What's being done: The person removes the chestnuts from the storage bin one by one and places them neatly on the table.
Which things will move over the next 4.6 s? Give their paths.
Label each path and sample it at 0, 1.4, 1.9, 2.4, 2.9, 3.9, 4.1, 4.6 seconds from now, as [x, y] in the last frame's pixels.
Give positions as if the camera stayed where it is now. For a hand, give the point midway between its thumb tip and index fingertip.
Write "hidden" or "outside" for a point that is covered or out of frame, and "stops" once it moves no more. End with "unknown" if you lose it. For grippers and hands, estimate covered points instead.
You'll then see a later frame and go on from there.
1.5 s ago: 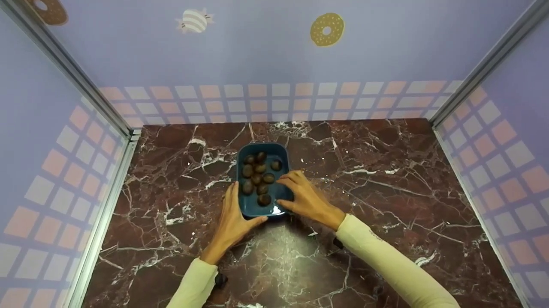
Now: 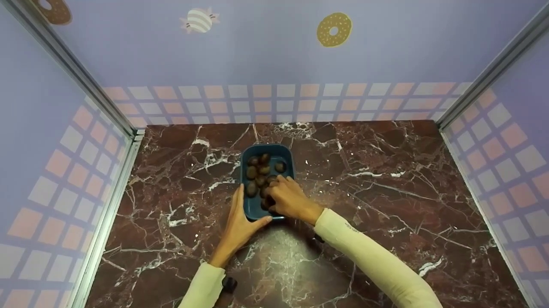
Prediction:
brown chestnut: [266, 204] [315, 175] [325, 180] [325, 179] [324, 179] hidden hidden [325, 180]
right hand: [266, 202] [313, 174] [323, 178] [323, 178] [323, 174] [290, 176] [283, 179] [279, 184]

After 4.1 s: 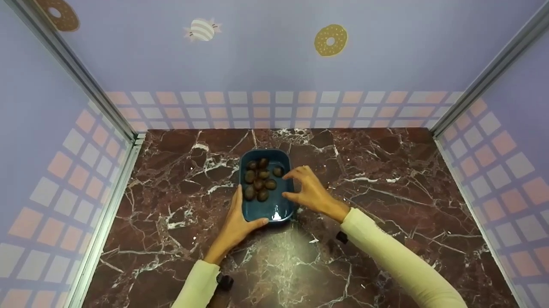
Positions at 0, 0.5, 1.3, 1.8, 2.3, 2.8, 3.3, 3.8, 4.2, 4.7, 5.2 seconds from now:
brown chestnut: [262, 195] [262, 195] [262, 195] [262, 195] [260, 199] [261, 198] [281, 187] [308, 184] [326, 187] [337, 188] [337, 187]
right hand: [280, 183] [277, 188] [265, 192] [261, 192] [259, 195] [261, 193] [282, 183] [308, 183] [325, 186] [336, 186] [337, 185]

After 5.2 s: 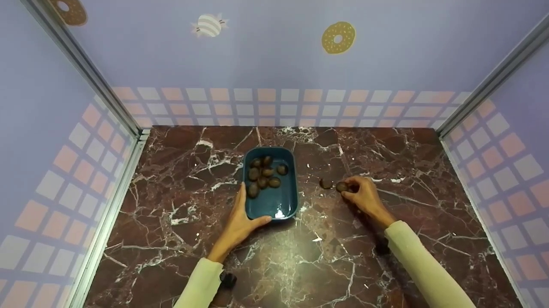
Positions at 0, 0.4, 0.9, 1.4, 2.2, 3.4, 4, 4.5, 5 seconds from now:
brown chestnut: [274, 182] [274, 182] [274, 182] [274, 182] [274, 182] [273, 185] [282, 186] [296, 185] [309, 191]
right hand: [341, 184] [336, 175] [308, 178] [289, 179] [272, 183] [271, 181] [280, 181] [294, 182] [308, 189]

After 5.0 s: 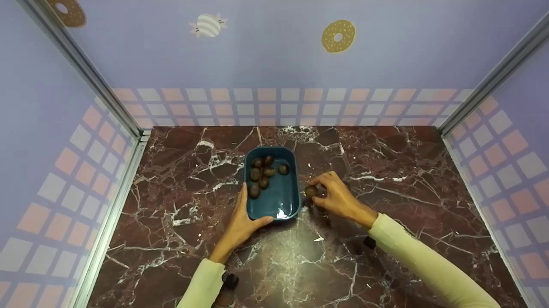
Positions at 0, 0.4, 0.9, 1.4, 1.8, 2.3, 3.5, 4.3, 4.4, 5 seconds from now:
brown chestnut: [311, 191] [320, 198] [329, 200] stops
right hand: [309, 188] [318, 194] [326, 197] [325, 197] [316, 188] [298, 182] [271, 172] [266, 169] stops

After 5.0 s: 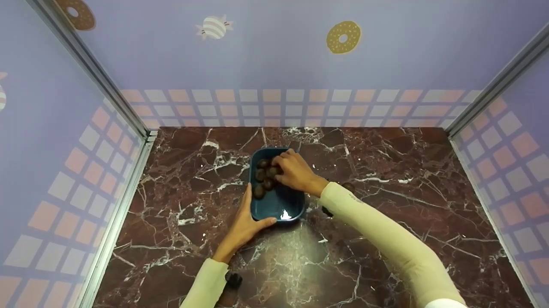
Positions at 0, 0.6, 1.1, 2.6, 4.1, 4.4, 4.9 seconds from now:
brown chestnut: [273, 171] [287, 177] [301, 182] [348, 202] hidden hidden hidden
right hand: [272, 167] [283, 173] [298, 180] [345, 199] [335, 191] [321, 186] [304, 189]

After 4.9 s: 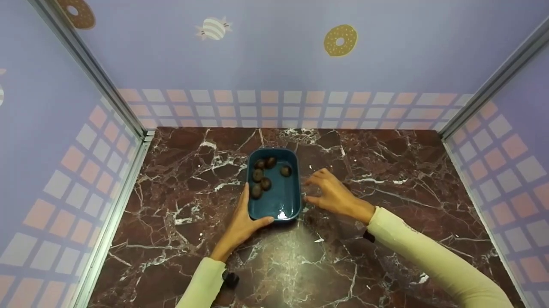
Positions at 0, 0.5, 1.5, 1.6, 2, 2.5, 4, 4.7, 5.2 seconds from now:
brown chestnut: [265, 183] [265, 183] [265, 183] [265, 183] [265, 182] [272, 182] [330, 194] [354, 193] [356, 196]
right hand: [301, 189] [287, 187] [266, 181] [265, 180] [263, 181] [269, 180] [326, 192] [352, 190] [353, 193]

